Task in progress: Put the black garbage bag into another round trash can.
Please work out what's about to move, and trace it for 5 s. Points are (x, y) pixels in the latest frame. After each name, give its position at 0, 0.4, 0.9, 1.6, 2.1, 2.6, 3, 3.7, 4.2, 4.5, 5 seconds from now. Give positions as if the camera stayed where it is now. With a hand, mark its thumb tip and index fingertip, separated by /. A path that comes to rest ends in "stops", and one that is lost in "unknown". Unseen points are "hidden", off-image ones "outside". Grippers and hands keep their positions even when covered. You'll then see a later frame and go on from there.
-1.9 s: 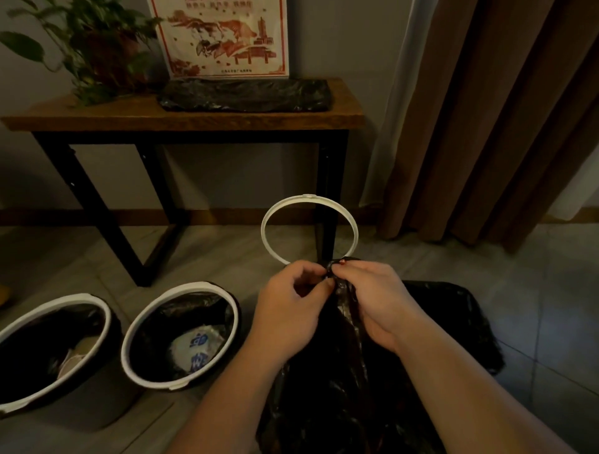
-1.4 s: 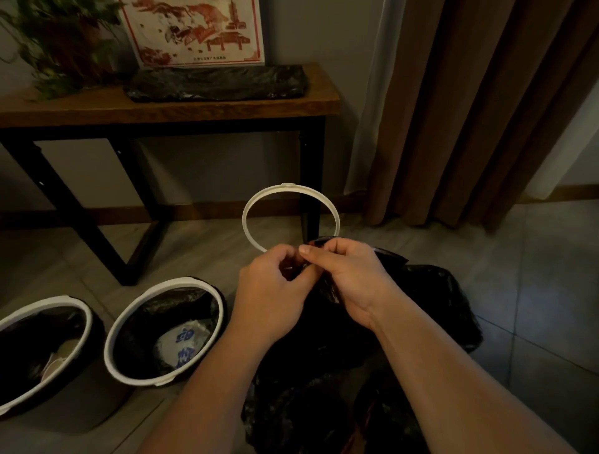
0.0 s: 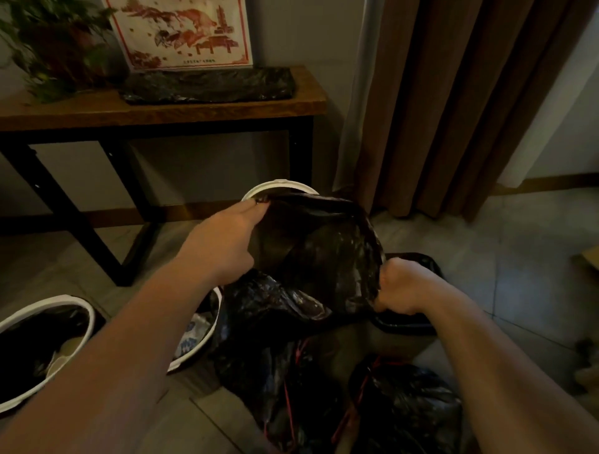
black drawstring garbage bag: (299, 276) (291, 286) (291, 276) (287, 267) (292, 290) (296, 277) (289, 280) (297, 265) (291, 288) (292, 295) (295, 283)
left hand: (246, 252)/(266, 198) (240, 236)/(282, 236) (208, 273)/(214, 252) (211, 288)/(214, 271) (239, 270)/(212, 292) (223, 302)/(243, 283) (210, 293)/(209, 283) (242, 275)/(250, 267) (226, 306)/(230, 281) (221, 305)/(218, 294) (244, 287)/(238, 285)
right hand: (375, 306)/(377, 294) (351, 268)/(342, 255) (376, 238)/(375, 240) (359, 252)/(353, 263) (349, 258)/(357, 235) (363, 258)/(366, 235) (362, 257)/(359, 253) (344, 248)/(349, 261) (356, 283)/(351, 258) (356, 273)/(360, 270) (349, 256)/(360, 262)

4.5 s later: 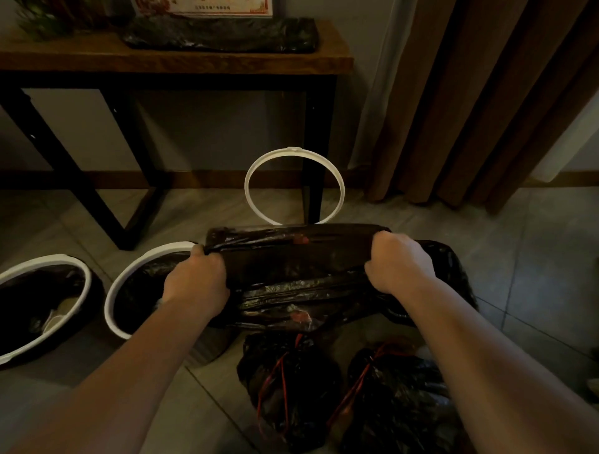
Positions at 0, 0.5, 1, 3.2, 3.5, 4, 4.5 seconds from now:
black drawstring garbage bag: (298, 276) (302, 263) (302, 263) (286, 277) (293, 268) (290, 283) (296, 277)
left hand: (221, 280)/(218, 267) (247, 263)/(240, 260) (243, 279)/(242, 253) (274, 243)/(276, 246) (263, 253)/(270, 257) (278, 266)/(273, 269) (252, 278)/(270, 251)
right hand: (370, 258)/(376, 255) (364, 239)/(378, 247) (360, 254)/(363, 220) (301, 261)/(300, 259) (311, 249)/(314, 253) (302, 274)/(304, 273) (333, 269)/(342, 259)

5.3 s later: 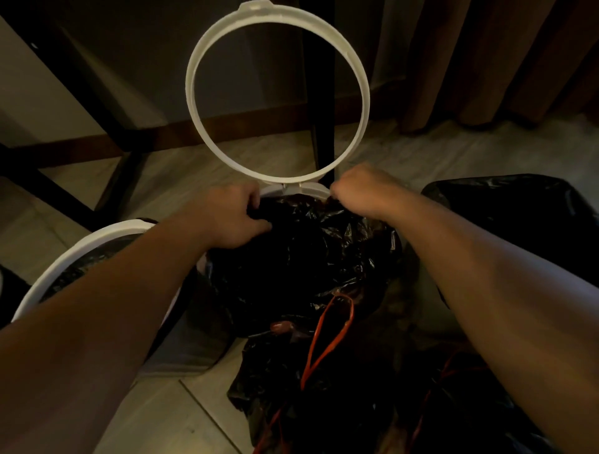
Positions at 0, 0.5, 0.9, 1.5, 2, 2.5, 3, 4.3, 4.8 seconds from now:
black drawstring garbage bag: (299, 262) (292, 258) (289, 256) (286, 255) (290, 257) (290, 257) (294, 253) (286, 268) (286, 270)
left hand: (266, 223)/(256, 210) (244, 215)/(239, 204) (230, 198)/(245, 204) (252, 196)/(245, 190) (248, 189)/(244, 205) (249, 188)/(242, 203) (215, 226)/(224, 213) (238, 323)/(234, 319) (215, 262)/(204, 246)
right hand: (339, 194)/(345, 207) (323, 182)/(329, 191) (314, 185)/(321, 187) (313, 181)/(321, 184) (323, 182)/(320, 181) (319, 193)/(318, 203) (328, 181)/(332, 196) (361, 311)/(362, 299) (365, 235)/(370, 223)

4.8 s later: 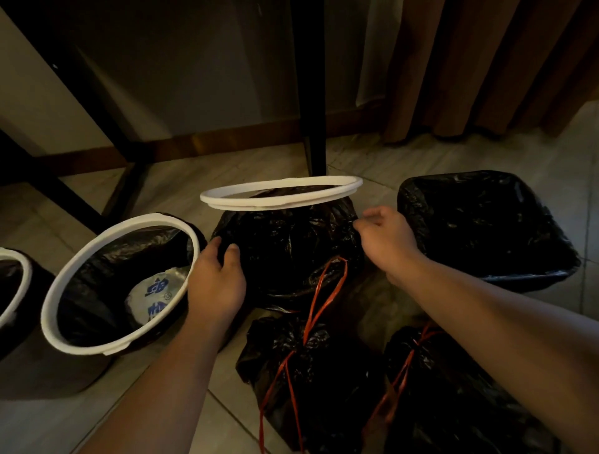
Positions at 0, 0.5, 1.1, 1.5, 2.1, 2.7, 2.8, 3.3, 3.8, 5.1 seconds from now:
black drawstring garbage bag: (288, 251) (292, 247) (291, 241) (291, 239) (290, 241) (293, 236) (296, 235) (292, 236) stops
white trash can rim ring: (282, 193) (282, 193) (282, 193) (283, 119) (291, 98) (296, 92) (296, 93) (277, 102) stops
left hand: (229, 241)/(217, 232) (234, 235)/(228, 237) (255, 198)/(255, 195) (253, 191)/(257, 188) (257, 185)/(262, 180) (230, 209)/(237, 202) (220, 225)/(232, 215) (221, 255)/(233, 249) (228, 255)/(243, 258) (264, 208)/(256, 192)
right hand: (355, 219)/(358, 212) (351, 213)/(347, 220) (341, 187)/(342, 188) (345, 140)/(349, 160) (346, 137)/(345, 153) (345, 139)/(344, 154) (345, 140)/(345, 155) (334, 175)/(332, 171) (331, 193)/(333, 214) (322, 188)/(318, 184)

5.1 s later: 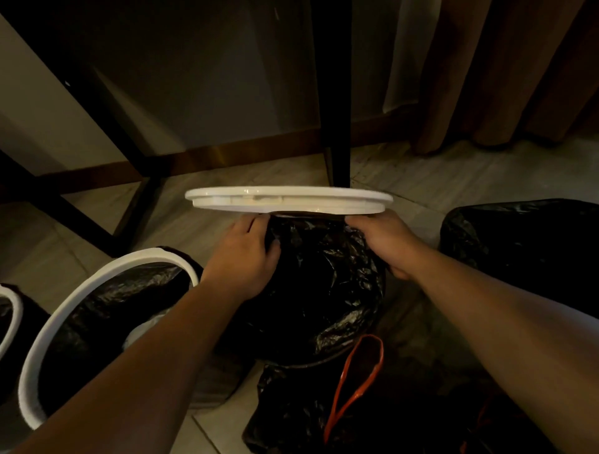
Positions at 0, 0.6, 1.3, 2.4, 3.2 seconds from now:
black drawstring garbage bag: (309, 286) (303, 285) (307, 290) (292, 298) (292, 298)
white trash can rim ring: (288, 199) (288, 199) (288, 199) (295, 290) (299, 281)
left hand: (277, 244)/(269, 223) (304, 234)/(290, 207) (263, 253)/(244, 235) (250, 358)/(261, 371) (270, 345)/(260, 363)
right hand: (346, 219)/(341, 216) (328, 234)/(323, 236) (371, 214)/(363, 194) (341, 293)/(361, 241) (350, 257)/(373, 219)

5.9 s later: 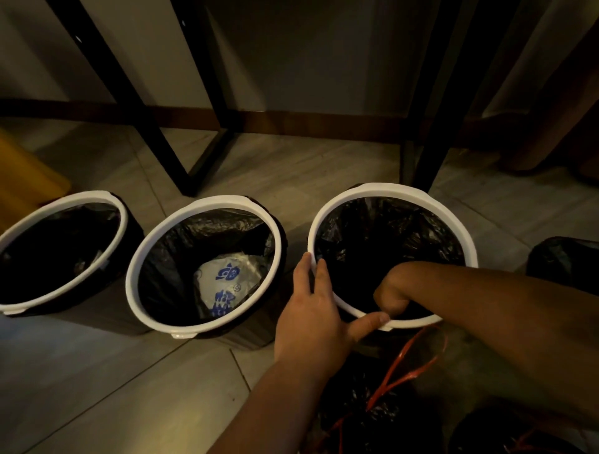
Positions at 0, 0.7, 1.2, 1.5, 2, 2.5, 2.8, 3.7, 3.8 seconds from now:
black drawstring garbage bag: (388, 248) (353, 263) stops
white trash can rim ring: (204, 266) (204, 266) (175, 269) (187, 266) (178, 260) (146, 183) (150, 153) (204, 176) (204, 176)
left hand: (388, 318)/(322, 251) (287, 262)/(291, 248) (123, 304)/(107, 303) (134, 312)/(132, 306) (128, 296)/(124, 300) (158, 315)/(163, 308) (155, 323)/(157, 316) (134, 286)/(147, 279) (136, 279)/(151, 276)
right hand: (386, 316)/(392, 310) (358, 242)/(372, 254) (161, 359)/(181, 334) (161, 349)/(171, 328) (159, 328)/(151, 323) (121, 168)/(82, 147) (127, 109)/(150, 102) (240, 189)/(244, 195) (236, 189)/(243, 194)

